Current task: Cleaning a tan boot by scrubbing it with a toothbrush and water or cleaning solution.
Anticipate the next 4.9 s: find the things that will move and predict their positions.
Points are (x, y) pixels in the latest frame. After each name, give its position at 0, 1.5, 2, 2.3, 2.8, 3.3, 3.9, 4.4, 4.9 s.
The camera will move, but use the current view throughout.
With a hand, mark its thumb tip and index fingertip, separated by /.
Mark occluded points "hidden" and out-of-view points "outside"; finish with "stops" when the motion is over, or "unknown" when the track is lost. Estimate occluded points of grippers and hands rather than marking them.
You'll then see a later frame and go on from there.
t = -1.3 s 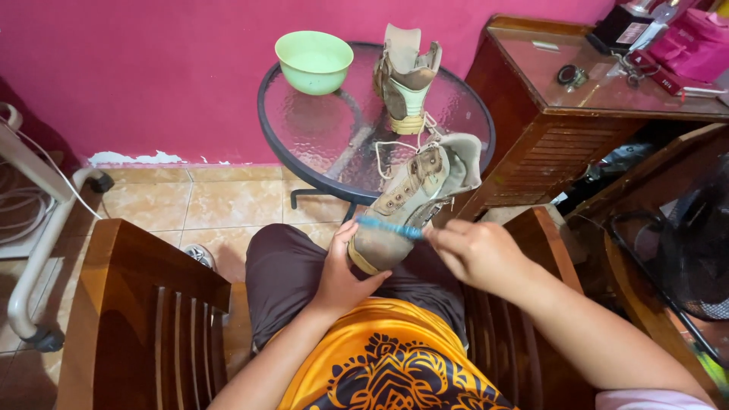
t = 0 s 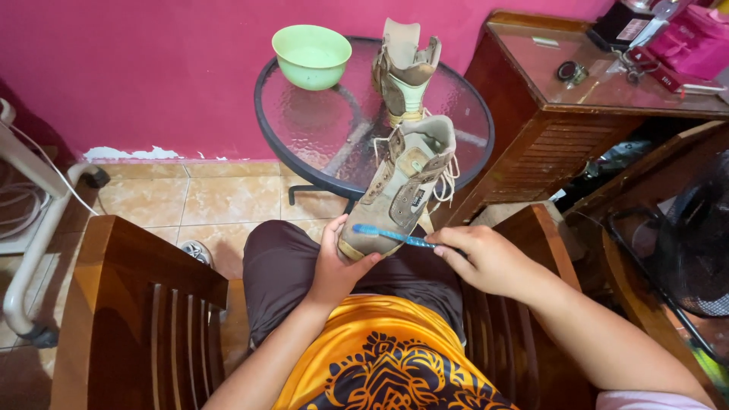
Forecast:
tan boot: (401, 189) (401, 188) (401, 188) (402, 189) (400, 186) (392, 182) (383, 176) stops
blue toothbrush: (396, 237) (402, 215) (380, 242) (391, 217) (393, 232) (405, 219) (373, 240) (376, 237) (409, 200)
left hand: (383, 256)/(350, 216) (372, 253)/(346, 216) (373, 255)/(347, 216) (376, 256)/(348, 216) (368, 248)/(344, 216) (354, 241)/(339, 216) (334, 232)/(335, 219) (324, 231)/(330, 221) (320, 231)/(328, 219)
right hand: (435, 247)/(431, 249) (440, 230)/(435, 229) (425, 251)/(417, 249) (433, 235)/(424, 235) (430, 248)/(428, 249) (441, 238)/(447, 241) (415, 256)/(410, 254) (422, 250)/(417, 251) (448, 218)/(438, 212)

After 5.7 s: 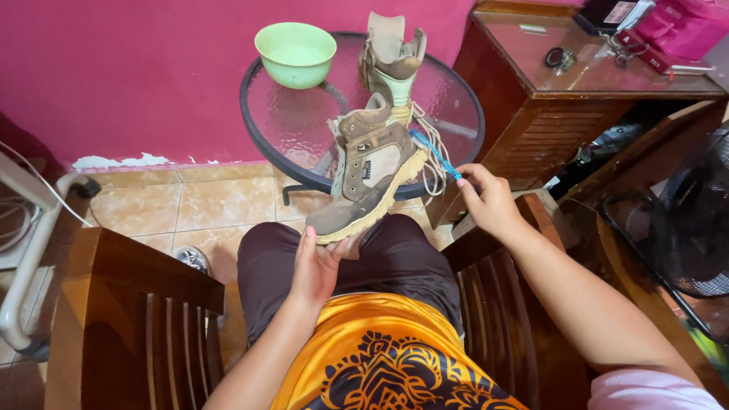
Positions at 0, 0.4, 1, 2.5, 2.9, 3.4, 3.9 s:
blue toothbrush: (439, 156) (439, 156) (432, 162) (393, 195) (408, 183) (416, 155) (422, 148)
left hand: (309, 229)/(318, 220) (311, 229)/(318, 219) (312, 227)/(319, 218) (323, 231)/(318, 214) (319, 229)/(318, 214) (320, 231)/(320, 216) (329, 234)/(322, 214)
right hand: (461, 184)/(454, 172) (463, 183)/(455, 172) (458, 188)/(451, 175) (444, 211)/(428, 205) (458, 200)/(443, 193) (449, 182)/(443, 170) (454, 173)/(449, 162)

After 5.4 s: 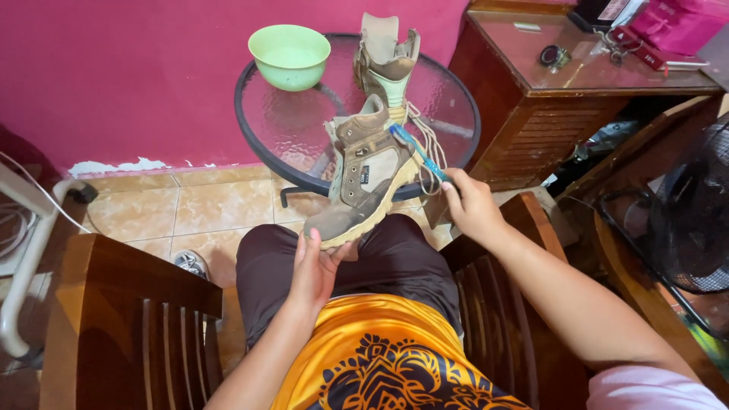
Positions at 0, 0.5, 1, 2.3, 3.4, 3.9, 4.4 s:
blue toothbrush: (420, 154) (439, 150) (433, 166) (448, 153) (437, 160) (438, 160) (452, 144)
right hand: (445, 186)/(439, 176) (464, 179)/(458, 171) (466, 181)/(457, 171) (473, 174)/(466, 163) (464, 177)/(458, 166) (464, 177)/(457, 167) (475, 169)/(469, 160)

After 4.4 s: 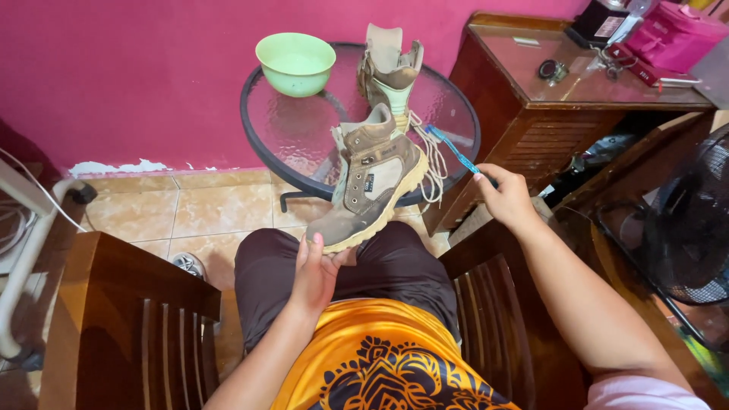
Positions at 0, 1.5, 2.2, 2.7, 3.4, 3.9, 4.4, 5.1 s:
blue toothbrush: (454, 151) (410, 169) (402, 173) (406, 166) (433, 147) (430, 151) (426, 153) (432, 150)
left hand: (315, 233)/(316, 219) (315, 234)/(318, 225) (341, 241)/(326, 223) (339, 239)/(327, 224) (334, 237)/(326, 224) stops
right hand: (477, 177)/(471, 167) (429, 198)/(424, 185) (436, 195)/(430, 183) (442, 189)/(436, 179) (448, 180)/(443, 165) (448, 184)/(442, 170) (444, 186)/(438, 171) (449, 180)/(444, 166)

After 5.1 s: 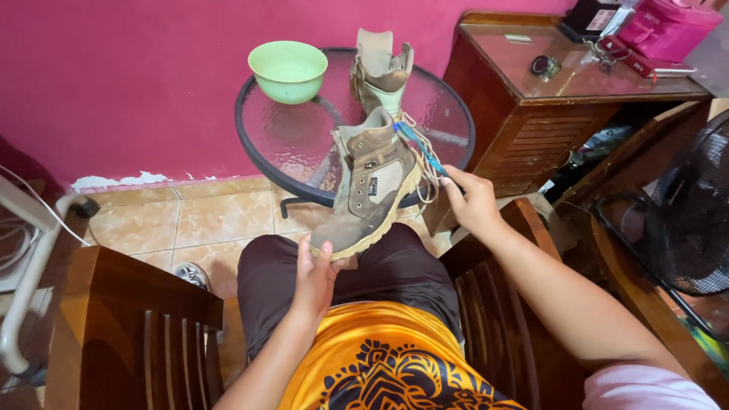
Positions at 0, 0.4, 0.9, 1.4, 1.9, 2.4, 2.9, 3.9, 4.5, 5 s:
blue toothbrush: (424, 151) (423, 153) (406, 169) (426, 162) (423, 175) (430, 162) (412, 191) (401, 204) (430, 174) (425, 178)
left hand: (327, 242)/(322, 231) (325, 242)/(320, 231) (316, 241)/(316, 232) (314, 242)/(315, 233) (314, 241)/(314, 230) (313, 240)/(313, 230) (313, 241)/(312, 230) (306, 239)/(308, 220) stops
right hand: (443, 180)/(437, 167) (442, 184)/(436, 171) (433, 192)/(426, 180) (453, 183)/(446, 174) (454, 191)/(447, 183) (458, 182)/(454, 173) (444, 203)/(434, 196) (436, 208)/(428, 200) (461, 188)/(455, 181) (456, 192)/(452, 185)

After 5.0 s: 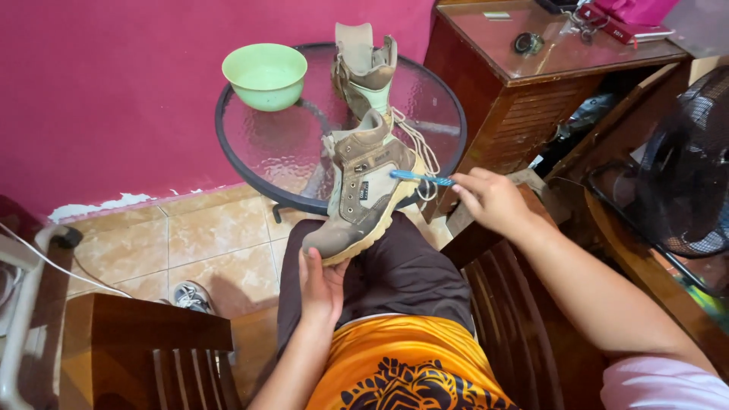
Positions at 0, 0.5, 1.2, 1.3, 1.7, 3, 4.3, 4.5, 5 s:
tan boot: (366, 189) (367, 189) (380, 191) (380, 193) (371, 195) (380, 203) stops
blue toothbrush: (424, 178) (425, 175) (394, 225) (412, 194) (400, 209) (374, 221) (394, 190) (384, 215) (391, 218)
left hand: (308, 248)/(312, 236) (321, 249)/(318, 238) (352, 257)/(326, 235) (356, 258)/(328, 236) (374, 269)/(328, 241) (341, 253)/(366, 246) (386, 273)/(339, 234) stops
right hand: (456, 189)/(451, 181) (456, 191)/(453, 183) (430, 223)/(423, 216) (447, 202)/(442, 193) (440, 213)/(435, 204) (426, 224)/(409, 217) (452, 212)/(430, 199) (442, 228)/(420, 222) (447, 222)/(421, 218)

